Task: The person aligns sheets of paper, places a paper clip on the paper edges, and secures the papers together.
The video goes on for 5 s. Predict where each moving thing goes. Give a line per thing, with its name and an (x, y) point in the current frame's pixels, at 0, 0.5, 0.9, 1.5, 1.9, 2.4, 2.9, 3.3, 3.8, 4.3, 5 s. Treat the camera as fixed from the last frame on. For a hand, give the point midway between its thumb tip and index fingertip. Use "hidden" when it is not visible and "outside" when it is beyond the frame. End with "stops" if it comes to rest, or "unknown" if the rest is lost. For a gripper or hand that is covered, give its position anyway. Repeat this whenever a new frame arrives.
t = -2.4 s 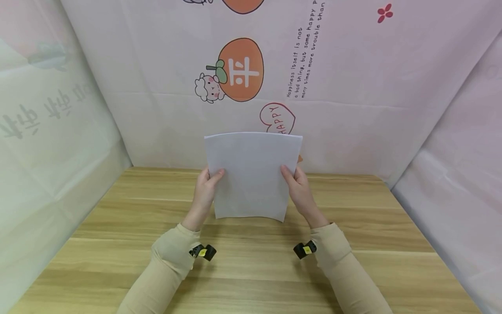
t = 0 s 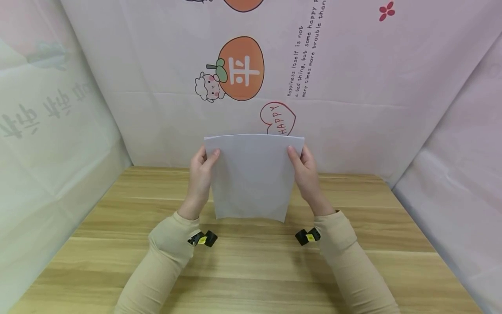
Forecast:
left hand: (224, 148) (224, 147) (223, 146) (222, 144) (222, 143) (221, 139) stops

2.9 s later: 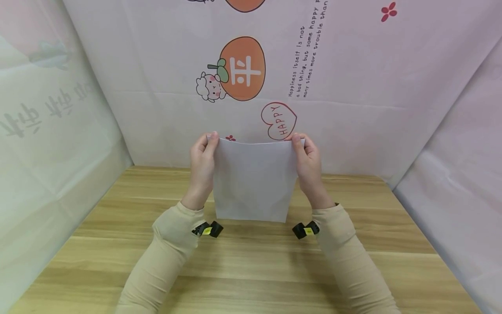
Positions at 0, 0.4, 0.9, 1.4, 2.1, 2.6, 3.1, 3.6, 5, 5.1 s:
right hand: (295, 138) (297, 137) (299, 138) (299, 139) (299, 137) (299, 138) (300, 137) (299, 138) (304, 155) (304, 157)

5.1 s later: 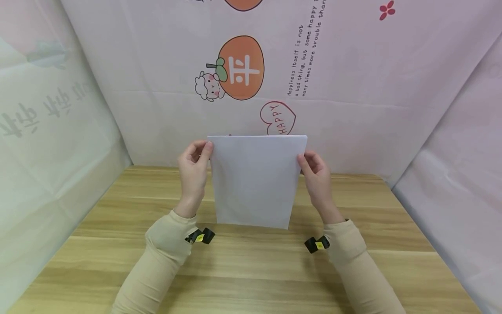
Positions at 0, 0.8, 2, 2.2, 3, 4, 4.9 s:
right hand: (303, 156) (304, 166) (304, 182) (303, 183) (298, 184) (295, 181) (294, 182)

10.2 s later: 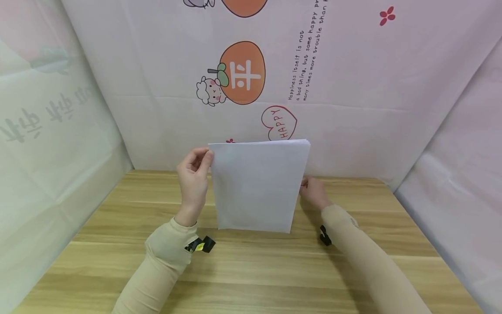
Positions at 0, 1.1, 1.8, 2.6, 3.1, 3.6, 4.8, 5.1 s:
right hand: (308, 188) (311, 188) (311, 188) (312, 186) (315, 186) (317, 186) (317, 183) (315, 182)

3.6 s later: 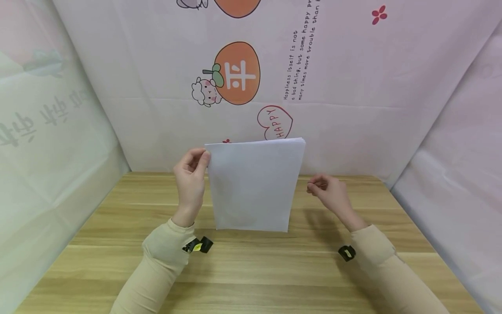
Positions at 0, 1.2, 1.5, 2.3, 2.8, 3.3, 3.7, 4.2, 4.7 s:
small metal paper clip: (309, 190) (308, 186) (306, 185) (302, 176) (298, 172) (288, 167) (282, 163) (272, 159) (258, 156)
right hand: (313, 184) (313, 182) (311, 180) (308, 172) (304, 169) (294, 164) (287, 159) (278, 155) (264, 151)

